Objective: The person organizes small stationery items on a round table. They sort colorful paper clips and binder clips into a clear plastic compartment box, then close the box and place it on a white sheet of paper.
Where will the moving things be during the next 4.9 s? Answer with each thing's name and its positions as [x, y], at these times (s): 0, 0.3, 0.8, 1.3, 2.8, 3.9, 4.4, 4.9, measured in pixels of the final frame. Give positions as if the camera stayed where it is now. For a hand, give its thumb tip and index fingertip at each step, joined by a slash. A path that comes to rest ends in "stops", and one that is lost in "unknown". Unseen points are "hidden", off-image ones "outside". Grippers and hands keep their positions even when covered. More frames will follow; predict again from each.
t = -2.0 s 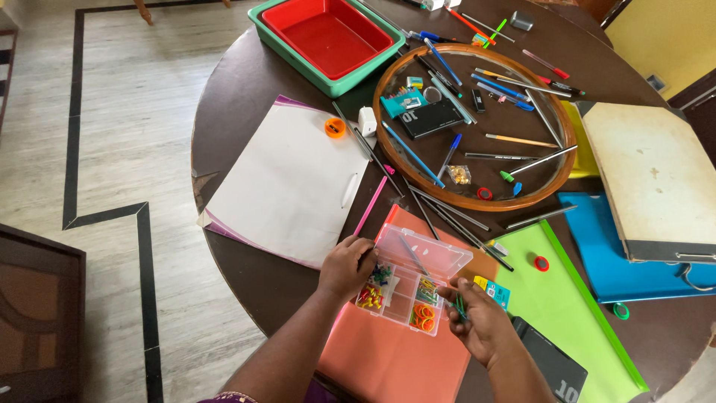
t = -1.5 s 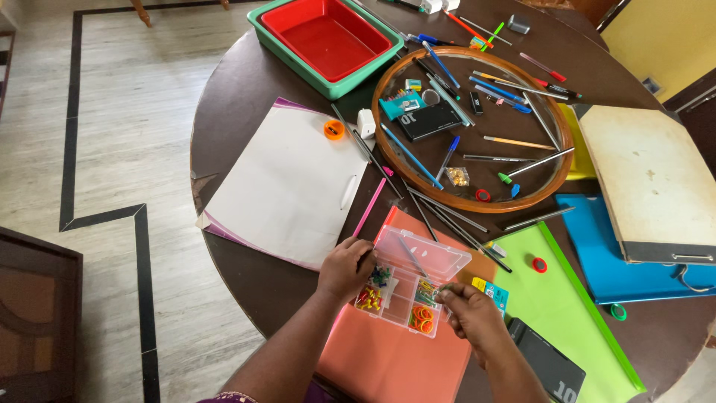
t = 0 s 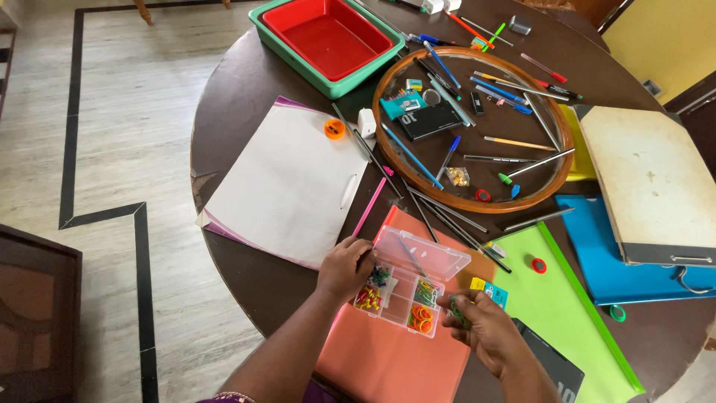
clear plastic compartment box: [405, 284] [405, 283] [405, 283] [405, 283] [404, 283] [391, 278] [401, 274] [324, 186]
bunch of green paper clips: [456, 311] [438, 294] [456, 304] [453, 309] [347, 179] stops
left hand: [372, 253]/[371, 250] [371, 252]/[371, 248] [372, 252]/[371, 249] [373, 253]/[371, 249] [374, 250]/[374, 241] [366, 249]/[363, 243] [367, 242]/[365, 236] [289, 169]/[292, 172]
right hand: [463, 296]/[455, 297] [441, 287]/[436, 294] [457, 292]/[449, 287] [454, 289]/[448, 283] [507, 319]/[513, 305] [517, 297]/[517, 281] [523, 288]/[530, 277] [458, 259]/[459, 250]

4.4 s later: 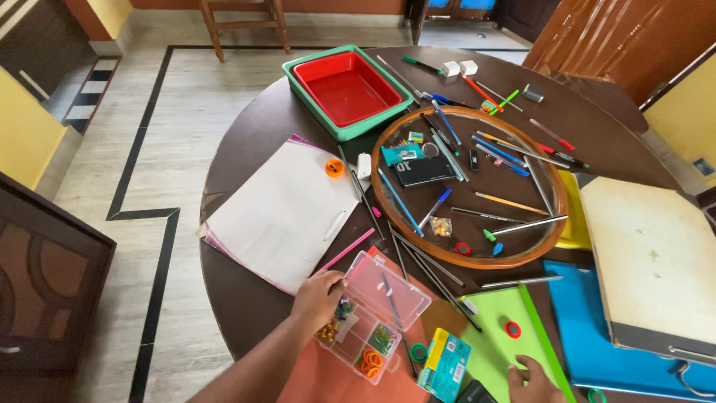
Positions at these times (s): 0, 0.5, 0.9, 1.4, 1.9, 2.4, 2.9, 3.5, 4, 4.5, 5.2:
clear plastic compartment box: [370, 321] [316, 222] [322, 211] [320, 213] [318, 216] [319, 215] [315, 211] stops
small packet of gold pins: [441, 226] [441, 226] [441, 226] [441, 226] [445, 235] [425, 225] [324, 215] [324, 217] [322, 221] stops
left hand: [343, 283]/[344, 277] [288, 204]/[292, 207] [294, 205]/[298, 205] [293, 208]/[299, 207] stops
right hand: [510, 365]/[521, 354] [430, 317]/[434, 308] [341, 334]/[361, 304] [398, 293]/[404, 287] [445, 236]/[464, 222] [424, 225]/[436, 225] [322, 215]/[327, 207] [325, 209]/[325, 206] [320, 210]/[322, 205] [319, 205]/[321, 203] [323, 214]/[311, 211]

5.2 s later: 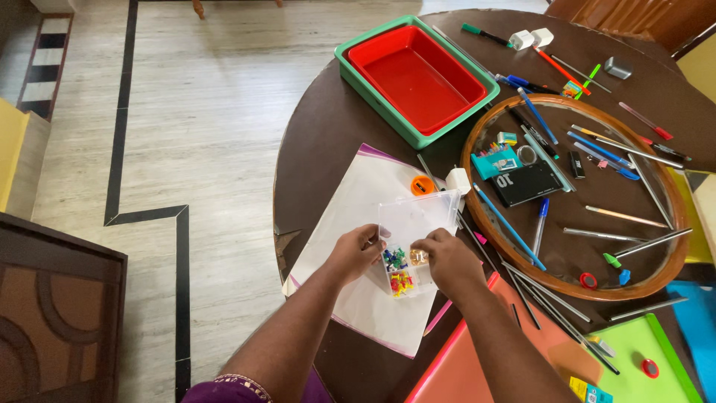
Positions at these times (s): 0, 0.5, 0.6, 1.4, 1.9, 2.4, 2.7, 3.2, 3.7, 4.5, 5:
red round magnet: [650, 367] [650, 367] [650, 367] [650, 367] [650, 367] [650, 367] [650, 367] [655, 374] outside outside outside
left hand: [385, 244]/[386, 236] [384, 244]/[386, 237] [384, 244]/[386, 237] [385, 240]/[388, 235] [383, 238]/[387, 233] [384, 239]/[388, 231] [382, 236]/[385, 230] [381, 237]/[383, 229] [375, 230]/[372, 219] [514, 357]/[514, 372] [515, 347]/[516, 360]
right hand: [433, 253]/[415, 248] [435, 259]/[418, 249] [444, 262]/[430, 250] [501, 302]/[497, 294] [488, 317]/[491, 296] [565, 339]/[565, 329] [634, 384]/[644, 372] [627, 372]/[640, 361] outside/[639, 390] outside outside

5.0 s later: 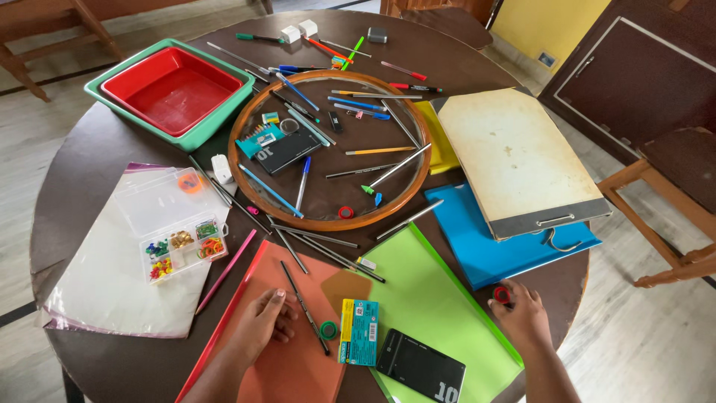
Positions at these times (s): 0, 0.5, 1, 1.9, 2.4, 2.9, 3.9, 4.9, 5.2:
red round magnet: [501, 294] [423, 294] [288, 337] [272, 344] [274, 338] [267, 309] [266, 274] [257, 280] [246, 291]
green round magnet: [507, 302] [409, 317] [291, 336] [284, 337] [281, 337] [273, 310] [271, 279] [265, 284] [258, 293]
green round magnet: [328, 330] [328, 330] [323, 334] [329, 323] [302, 331] [293, 306] [289, 281] [285, 282] [282, 291]
red round magnet: [346, 212] [346, 212] [346, 212] [346, 212] [346, 212] [346, 212] [346, 215] [315, 271] [286, 290]
left hand: [279, 291]/[294, 304] [287, 296]/[297, 304] [292, 312]/[310, 321] [284, 356]/[296, 323] [288, 346]/[291, 323] [282, 317]/[285, 299] [278, 287]/[281, 271] [274, 290]/[277, 270] [267, 303]/[269, 280]
right hand: [492, 303]/[506, 283] [419, 306]/[426, 283] [301, 350]/[302, 320] [321, 334]/[325, 324] [303, 338]/[305, 331] [323, 321]/[324, 313] [338, 219]/[347, 211] [316, 267]/[317, 265] [296, 284]/[291, 283]

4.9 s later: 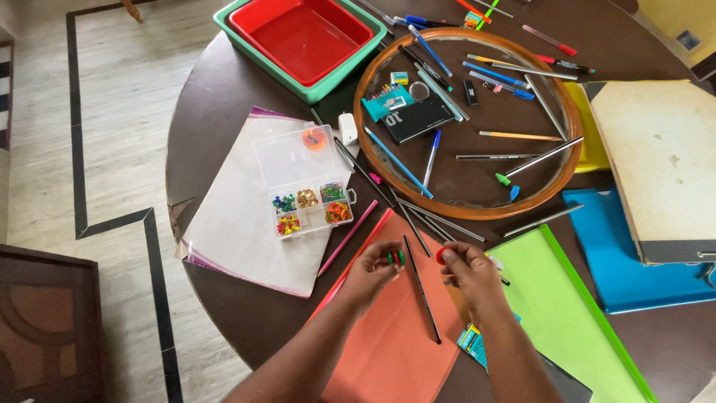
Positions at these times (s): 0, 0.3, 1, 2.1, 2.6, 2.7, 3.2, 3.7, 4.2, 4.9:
red round magnet: [396, 257] [397, 269] [374, 278] [321, 272] [287, 216] [285, 211] [275, 210] hidden hidden hidden
green round magnet: [390, 259] [391, 269] [368, 278] [315, 272] [283, 215] [280, 209] [270, 209] hidden hidden hidden
green round magnet: [402, 257] [402, 269] [380, 279] [327, 273] [293, 218] [289, 212] [280, 211] [273, 220] [302, 222] [274, 208]
red round magnet: [443, 256] [411, 270] [386, 280] [334, 273] [308, 224] [313, 221] [292, 209] [275, 220] [276, 211] [283, 208]
left hand: [400, 267]/[401, 245] [398, 281]/[400, 257] [382, 294]/[389, 275] [328, 286]/[333, 263] [286, 230]/[300, 216] [282, 224]/[296, 209] [275, 220]/[285, 207] [268, 231]/[276, 212] [275, 223]/[287, 206] [268, 222]/[281, 181]
right hand: [447, 253]/[444, 249] [424, 267]/[416, 263] [386, 284]/[387, 275] [337, 281]/[345, 268] [307, 230]/[315, 225] [313, 227]/[319, 223] [293, 215]/[300, 213] [287, 224]/[300, 220] [304, 220]/[313, 214] [280, 208]/[294, 202]

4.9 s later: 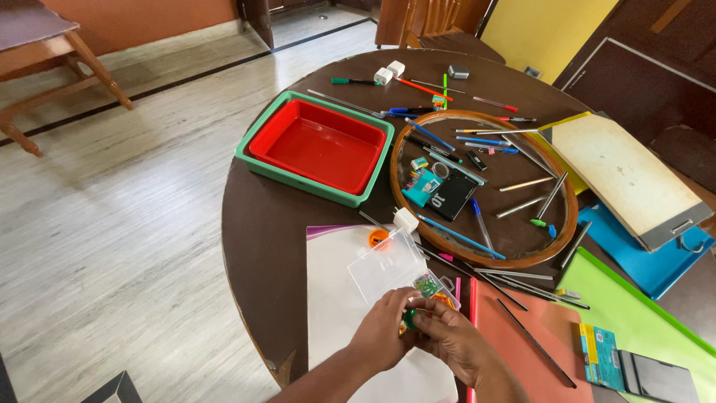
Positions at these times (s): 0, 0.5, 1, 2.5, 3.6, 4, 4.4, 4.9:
clear plastic compartment box: [398, 282] [398, 282] [398, 282] [403, 291] [397, 291] [396, 291] [400, 296] [403, 304]
left hand: [416, 334]/[415, 290] [415, 321]/[412, 306] [406, 308]/[414, 307] [371, 298]/[365, 289] [368, 302]/[371, 293] [363, 296]/[366, 289] [363, 287]/[362, 275] [402, 292]/[398, 280]
right hand: [418, 316]/[413, 303] [424, 319]/[416, 306] [409, 337]/[416, 298] [423, 330]/[429, 303] [407, 301]/[404, 284] [411, 299]/[407, 286] [411, 300]/[410, 293] [428, 287]/[427, 279]

